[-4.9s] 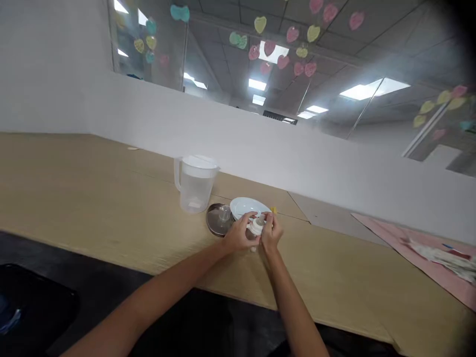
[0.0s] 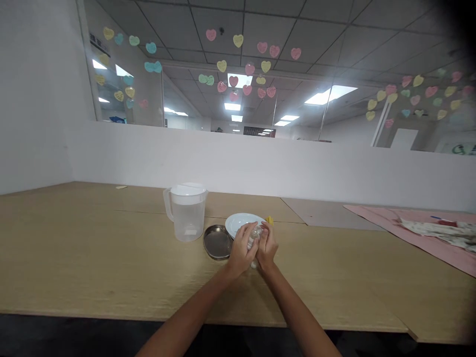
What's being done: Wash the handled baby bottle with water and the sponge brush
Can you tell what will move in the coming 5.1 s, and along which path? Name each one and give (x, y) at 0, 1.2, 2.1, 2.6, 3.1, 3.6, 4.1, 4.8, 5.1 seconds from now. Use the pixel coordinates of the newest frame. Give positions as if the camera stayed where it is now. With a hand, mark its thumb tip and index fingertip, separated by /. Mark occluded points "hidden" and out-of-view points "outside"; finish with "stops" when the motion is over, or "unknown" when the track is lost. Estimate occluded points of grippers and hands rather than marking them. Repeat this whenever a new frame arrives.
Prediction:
white screw collar ring: (253, 241) (253, 242) (254, 242) (253, 240) (253, 240) (252, 239) (250, 233) (252, 232) (254, 229)
silicone nipple with weighted straw: hidden (254, 233) (256, 234) (254, 233) (254, 232) (252, 233) (251, 226) (252, 226) (256, 223)
left hand: (257, 238)/(258, 224) (257, 253)/(252, 227) (258, 254)/(253, 229) (257, 252)/(252, 227) (258, 252)/(253, 228) (257, 251)/(246, 224) stops
right hand: (265, 231)/(261, 224) (258, 232)/(256, 225) (260, 232)/(255, 225) (259, 225)/(250, 228) (258, 224)/(254, 240) (249, 235)/(252, 219) (254, 230)/(252, 224) (254, 238)/(252, 224) (255, 234)/(256, 222)

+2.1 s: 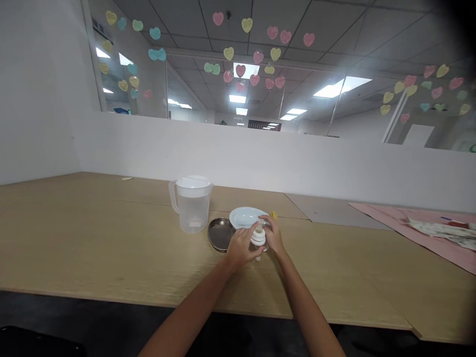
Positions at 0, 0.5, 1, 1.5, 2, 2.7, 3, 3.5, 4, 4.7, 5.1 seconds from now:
white screw collar ring: (258, 236) (257, 234) (257, 235) (256, 233) (254, 227) (257, 227) (259, 223) (284, 212) (289, 213) (269, 218) (274, 217)
silicone nipple with weighted straw: (260, 228) (258, 228) (258, 227) (256, 227) (255, 220) (257, 221) (260, 217) (292, 211) (295, 213) (272, 214) (273, 213)
left hand: (262, 248)/(258, 223) (261, 246)/(257, 222) (261, 246)/(257, 222) (261, 245)/(250, 218) (260, 244)/(247, 218) (260, 244)/(250, 219) (260, 243)/(250, 218) (262, 244)/(253, 220) (262, 244)/(253, 221) (261, 245)/(254, 222) (278, 224)/(275, 211)
right hand: (264, 226)/(259, 220) (263, 220)/(254, 222) (262, 219)/(258, 234) (253, 229)/(256, 214) (259, 225)/(256, 219) (258, 233)/(256, 219) (260, 229)/(260, 216) (286, 217)/(285, 210) (290, 216)/(289, 216) (266, 218)/(272, 213) (271, 220)/(275, 210)

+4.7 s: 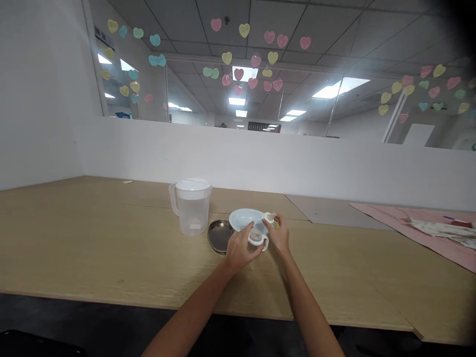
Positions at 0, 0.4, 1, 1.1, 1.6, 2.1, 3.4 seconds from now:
white screw collar ring: (269, 219) (274, 218) (276, 220) (271, 226) (266, 228) hidden hidden
silicone nipple with weighted straw: (271, 215) (272, 214) (247, 214) (244, 222) hidden hidden hidden
translucent lidded water pitcher: (193, 206) (193, 206) (193, 206) (193, 206) (193, 204) (199, 199) (209, 208)
left hand: (261, 246)/(254, 223) (277, 225)/(274, 212) (248, 217)/(248, 211) (245, 225)/(244, 222) (207, 209)/(177, 204) (208, 212)/(182, 202) (215, 221)/(209, 204)
right hand: (266, 219)/(272, 214) (271, 221)/(275, 211) (271, 219)/(279, 216) (266, 222)/(272, 224) (260, 228)/(263, 226) (265, 223)/(264, 228) (272, 226)/(270, 222)

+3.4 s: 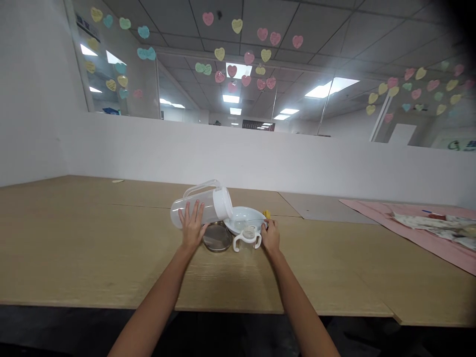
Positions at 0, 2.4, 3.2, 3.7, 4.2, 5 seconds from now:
silicone nipple with weighted straw: hidden hidden (245, 222) (238, 214) (234, 218) (227, 211)
translucent lidded water pitcher: (202, 207) (188, 206) stops
yellow sponge brush with green handle: (268, 215) (282, 219) (277, 219) (271, 215) (263, 211) (252, 218)
left hand: (209, 220)/(202, 203) (244, 225)/(241, 230) (246, 233)/(247, 231) (235, 213)/(240, 216) (235, 222)/(235, 219) (229, 215)/(231, 216)
right hand: (265, 224)/(263, 220) (293, 227)/(293, 228) (284, 223)/(286, 222) unknown

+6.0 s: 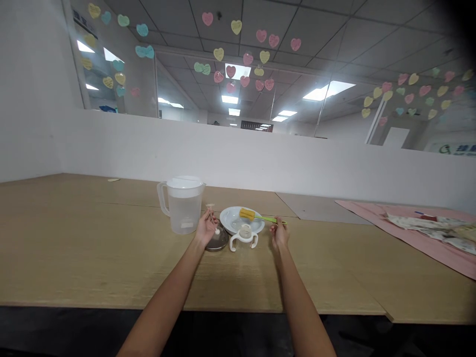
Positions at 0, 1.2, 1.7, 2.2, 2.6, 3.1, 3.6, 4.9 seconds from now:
clear bottle cap: hidden (228, 214) (233, 215) (213, 211) (214, 219) (214, 224) stops
silicone nipple with weighted straw: (211, 208) hidden (203, 235) stops
yellow sponge brush with green handle: (258, 217) (243, 217) (248, 218) (257, 211) (256, 213) (256, 214) (256, 220) (264, 224)
left hand: (211, 209)/(212, 211) (226, 220)/(226, 210) (231, 221)/(230, 210) (214, 216)/(217, 205) (215, 219)/(213, 212) (212, 223)/(208, 219) (212, 227)/(218, 219) (237, 227)/(239, 226)
right hand: (279, 215)/(276, 219) (262, 218)/(263, 222) (267, 215)/(268, 220) (277, 214)/(276, 220) (276, 215)/(276, 220) (276, 217)/(276, 220) (276, 218)/(276, 220) (285, 222)/(282, 225)

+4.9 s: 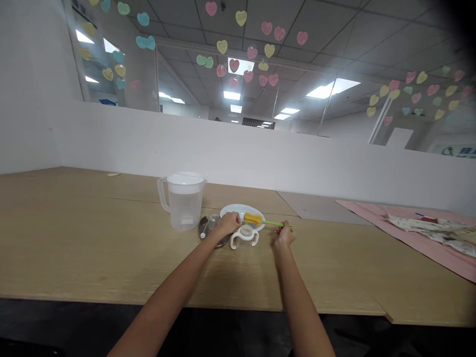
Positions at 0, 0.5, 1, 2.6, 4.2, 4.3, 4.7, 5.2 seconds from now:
white screw collar ring: (242, 217) (243, 220) hidden (245, 204) (234, 223) (236, 223) (238, 218) (214, 225)
left hand: (238, 225)/(239, 224) (244, 229)/(245, 227) (246, 229)/(245, 227) (244, 204)/(245, 201) (237, 221)/(236, 224) (237, 222)/(236, 226) (238, 223)/(239, 218) (218, 223)/(218, 224)
right hand: (285, 221)/(282, 223) (286, 221)/(283, 224) (286, 222)/(284, 225) (285, 216)/(283, 223) (278, 212)/(273, 218) (284, 213)/(278, 218) (284, 214)/(279, 219) (286, 216)/(282, 221)

